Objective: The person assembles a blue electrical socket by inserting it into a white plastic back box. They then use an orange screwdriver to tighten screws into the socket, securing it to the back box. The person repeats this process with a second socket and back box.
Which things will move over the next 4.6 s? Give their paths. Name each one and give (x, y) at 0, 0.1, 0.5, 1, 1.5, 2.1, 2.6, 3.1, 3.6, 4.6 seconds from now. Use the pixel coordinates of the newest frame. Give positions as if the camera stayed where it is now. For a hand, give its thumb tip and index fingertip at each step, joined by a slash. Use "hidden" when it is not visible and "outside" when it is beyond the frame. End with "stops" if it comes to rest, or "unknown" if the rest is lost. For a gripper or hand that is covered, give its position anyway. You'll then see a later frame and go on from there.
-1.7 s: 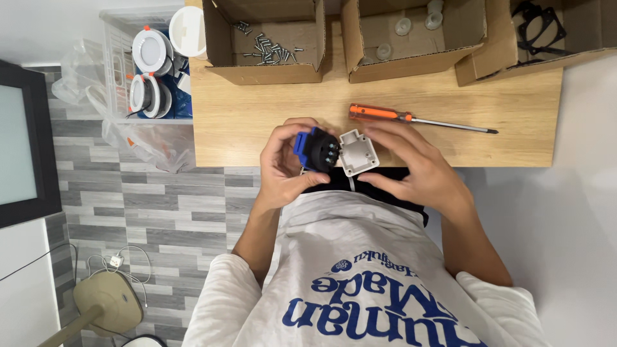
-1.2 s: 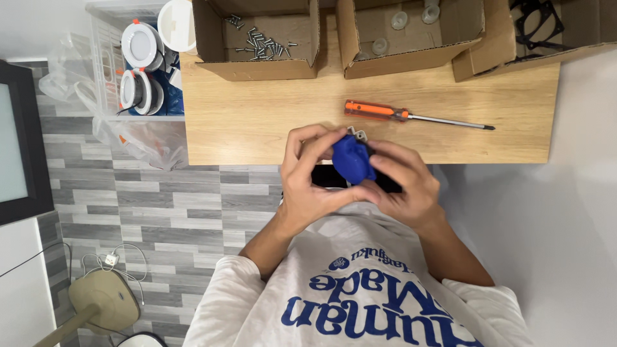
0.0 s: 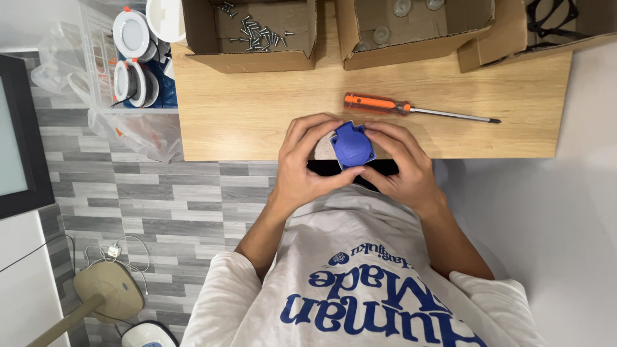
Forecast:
blue electrical socket: (352, 146) (352, 146) (351, 144) (351, 144) (355, 141) (345, 131) (336, 138) (340, 141) (337, 143) (345, 154)
white plastic back box: (352, 148) (352, 149) (351, 146) (351, 146) (355, 143) (345, 133) (335, 140) (339, 142) (336, 143) (344, 152)
white plastic cable gland: (402, 7) (402, 7) (402, 7) (402, 7) (402, 7) (402, 7) (399, 10) (396, 14) (407, 93) (375, 152)
left hand: (366, 173)/(345, 125) (366, 172)/(345, 124) (364, 171)/(344, 128) (370, 173)/(344, 128) (370, 171)/(351, 120) (342, 158)/(355, 140) (348, 172)/(321, 131) (345, 162)/(343, 139) (347, 165)/(340, 143) (355, 178)/(346, 152)
right hand: (354, 169)/(367, 135) (354, 169)/(367, 135) (353, 167)/(365, 135) (349, 168)/(363, 132) (350, 166)/(365, 125) (388, 146)/(396, 97) (396, 15)/(417, 10) (411, 27)/(400, 23) (405, 105)/(405, 96) (377, 160)/(374, 147)

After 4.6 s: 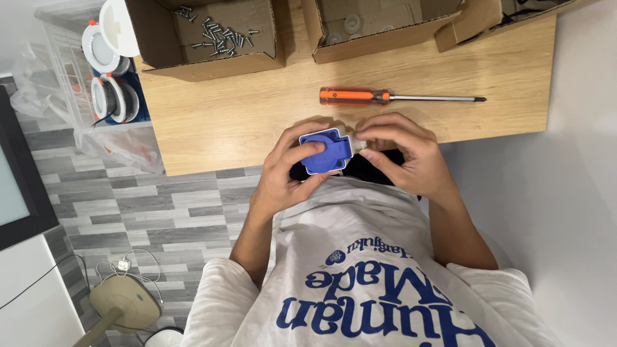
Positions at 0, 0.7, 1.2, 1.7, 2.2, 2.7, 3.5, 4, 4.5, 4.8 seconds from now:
blue electrical socket: (325, 152) (331, 158) (347, 175) (324, 172) (338, 184) (328, 149) (323, 142) stops
white plastic back box: (325, 150) (333, 153) (346, 149) (336, 157) (340, 157) (328, 146) (326, 141) stops
orange screwdriver: (388, 96) (388, 96) (388, 96) (388, 96) (388, 96) (390, 99) (461, 83) (357, 63) (312, 67) (348, 49)
white plastic cable gland: (358, 146) (361, 149) (362, 154) (363, 159) hidden hidden hidden hidden hidden hidden
cardboard box of screws: (209, 31) (209, 31) (209, 31) (209, 31) (209, 31) (209, 31) (209, 31) (207, 41) (226, 57) (220, 42)
small silver screw: (254, 32) (254, 32) (254, 32) (254, 32) (254, 32) (254, 32) (254, 32) (254, 32) (262, 64) (259, 45)
left hand: (340, 175)/(326, 150) (341, 176)/(334, 158) (349, 182)/(358, 189) (336, 185)/(328, 175) (343, 197)/(347, 199) (334, 163)/(334, 150) (259, 115)/(208, 88) (215, 97)/(221, 99) (234, 111)/(236, 112) (239, 99)/(231, 96)
right hand: (361, 154)/(356, 141) (360, 156)/(362, 148) (376, 142)/(367, 148) (366, 179)/(362, 155) (374, 159)/(361, 165) (364, 122)/(362, 97) (484, 118)/(499, 79) (372, 82)/(448, 59) (325, 93)/(330, 62) (357, 70)/(406, 33)

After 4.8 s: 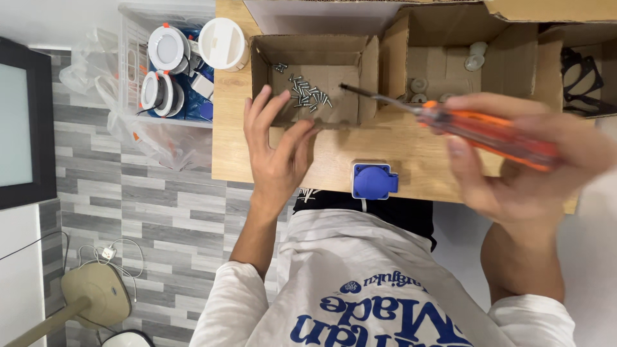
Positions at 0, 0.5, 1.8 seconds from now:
orange screwdriver: (432, 116) (539, 181) (512, 222)
small silver screw: (341, 90) (355, 112) (355, 160)
left hand: (318, 132)/(313, 128) (351, 165)/(330, 140) (349, 186)/(364, 186)
right hand: (453, 140)/(518, 127) outside/(595, 175) (574, 270)/(557, 228)

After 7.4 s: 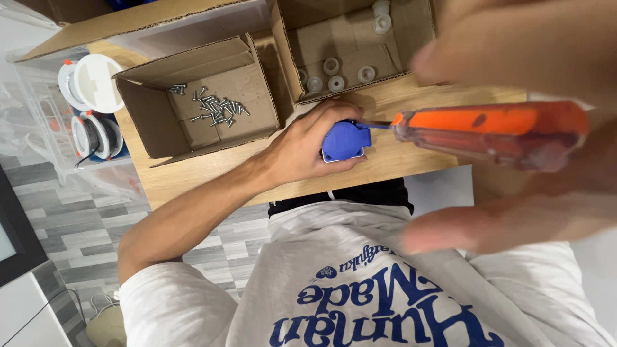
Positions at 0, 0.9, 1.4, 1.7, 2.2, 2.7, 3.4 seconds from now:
orange screwdriver: (410, 126) (396, 133) (425, 130) (447, 127) (495, 120) (269, 74) (228, 73)
right hand: (444, 246)/(452, 203) (505, 230)/(518, 210) unknown

